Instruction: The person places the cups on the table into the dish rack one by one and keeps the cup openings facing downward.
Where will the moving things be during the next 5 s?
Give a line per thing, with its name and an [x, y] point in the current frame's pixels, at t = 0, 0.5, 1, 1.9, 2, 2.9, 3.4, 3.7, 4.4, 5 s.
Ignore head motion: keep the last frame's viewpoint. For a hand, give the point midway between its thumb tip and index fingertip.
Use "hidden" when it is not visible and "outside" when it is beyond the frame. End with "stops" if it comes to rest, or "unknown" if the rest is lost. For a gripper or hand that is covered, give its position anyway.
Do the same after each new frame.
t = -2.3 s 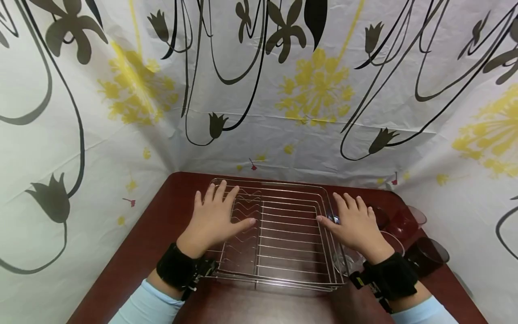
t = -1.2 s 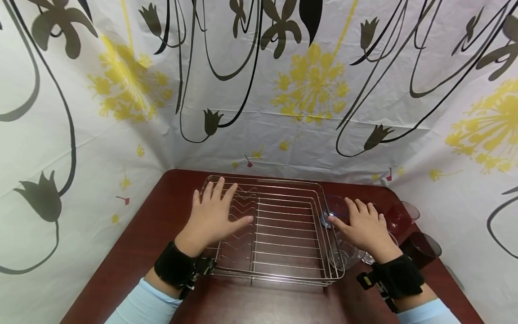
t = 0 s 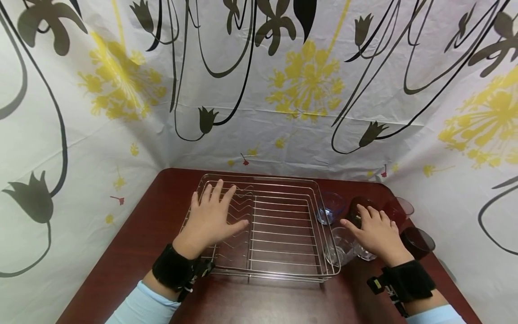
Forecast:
small clear cup: [369, 248] [369, 248] [369, 248] [369, 248] [369, 248] [369, 248] [369, 242] [369, 242] [369, 243] [371, 234]
right hand: [355, 214] [357, 217] [361, 219] [364, 223] [365, 224] [368, 227] [368, 228] [368, 229] [368, 229] [371, 219]

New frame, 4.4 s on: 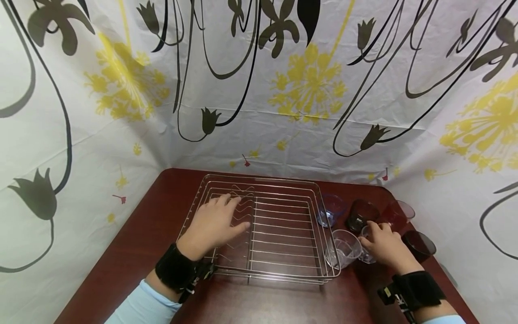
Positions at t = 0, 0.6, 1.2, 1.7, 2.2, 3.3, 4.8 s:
small clear cup: [370, 245] [373, 236] [368, 225] [370, 223] [366, 217] [345, 206] [323, 204]
right hand: [368, 231] [372, 221] [367, 212] [368, 208] [364, 202] [343, 192] [321, 194]

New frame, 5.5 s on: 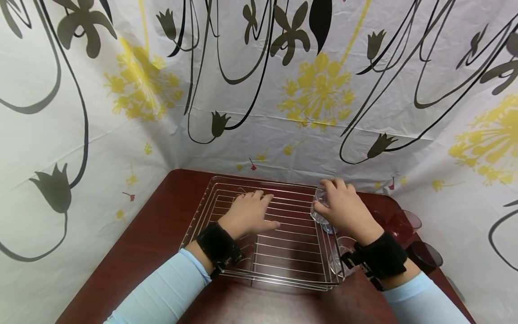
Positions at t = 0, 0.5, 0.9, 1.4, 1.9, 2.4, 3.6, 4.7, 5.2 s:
small clear cup: [322, 205] [317, 204] [315, 202] [310, 203] [301, 205] [297, 206] [295, 210] [296, 213] [301, 216]
left hand: [279, 210] [285, 207] [287, 206] [292, 207] [296, 209] [297, 209] [292, 213] [297, 214] [303, 216]
right hand: [322, 193] [316, 192] [315, 191] [310, 192] [303, 195] [299, 197] [302, 206] [304, 215] [304, 219]

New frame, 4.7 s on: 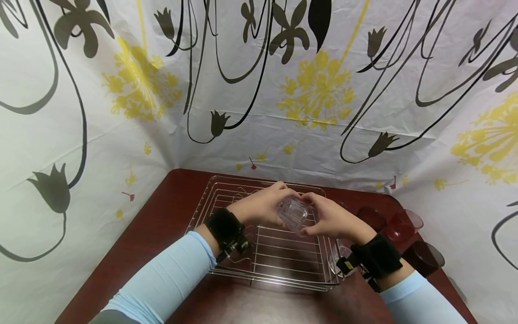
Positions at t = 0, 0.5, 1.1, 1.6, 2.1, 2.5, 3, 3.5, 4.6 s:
small clear cup: [295, 213] [300, 216] [297, 217] [290, 216] [284, 213] [281, 211] [278, 210] [277, 208] [277, 204]
left hand: [296, 214] [302, 216] [303, 216] [298, 214] [294, 209] [290, 207] [288, 207] [287, 204] [289, 196]
right hand: [303, 215] [303, 219] [299, 218] [303, 216] [314, 208] [318, 207] [326, 209] [331, 212] [340, 216]

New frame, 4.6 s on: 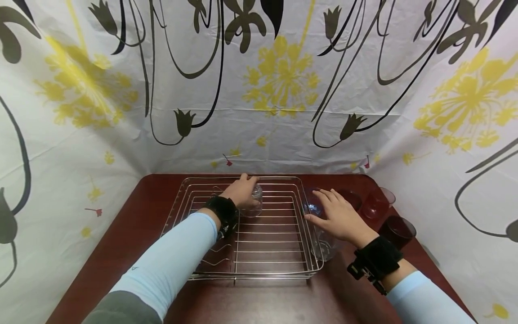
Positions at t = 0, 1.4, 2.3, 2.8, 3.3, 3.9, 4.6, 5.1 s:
small dark smoky cup: [349, 202] [349, 202] [349, 202] [349, 202] [349, 202] [336, 210] stops
left hand: [263, 190] [255, 214] [239, 220] [238, 224] [238, 225] [237, 225] [240, 227] [241, 222]
right hand: [314, 204] [333, 199] [334, 197] [334, 197] [335, 199] [340, 200] stops

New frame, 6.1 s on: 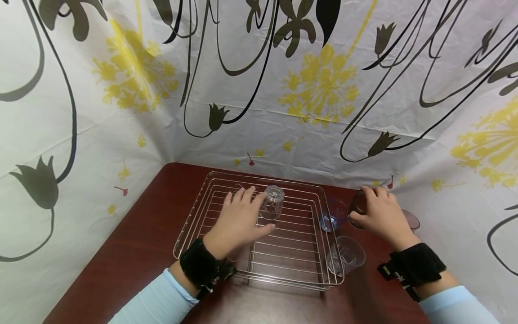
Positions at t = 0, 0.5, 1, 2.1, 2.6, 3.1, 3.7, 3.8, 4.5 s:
small dark smoky cup: [360, 209] [347, 207] [330, 210] [303, 216] [295, 218] [289, 221] stops
left hand: [273, 210] [275, 211] [282, 216] [286, 222] [283, 224] [284, 226] [285, 226] [286, 226] [288, 230]
right hand: [361, 200] [347, 200] [330, 202] [299, 213] [291, 215] [284, 219] [285, 220] [286, 220] [293, 220]

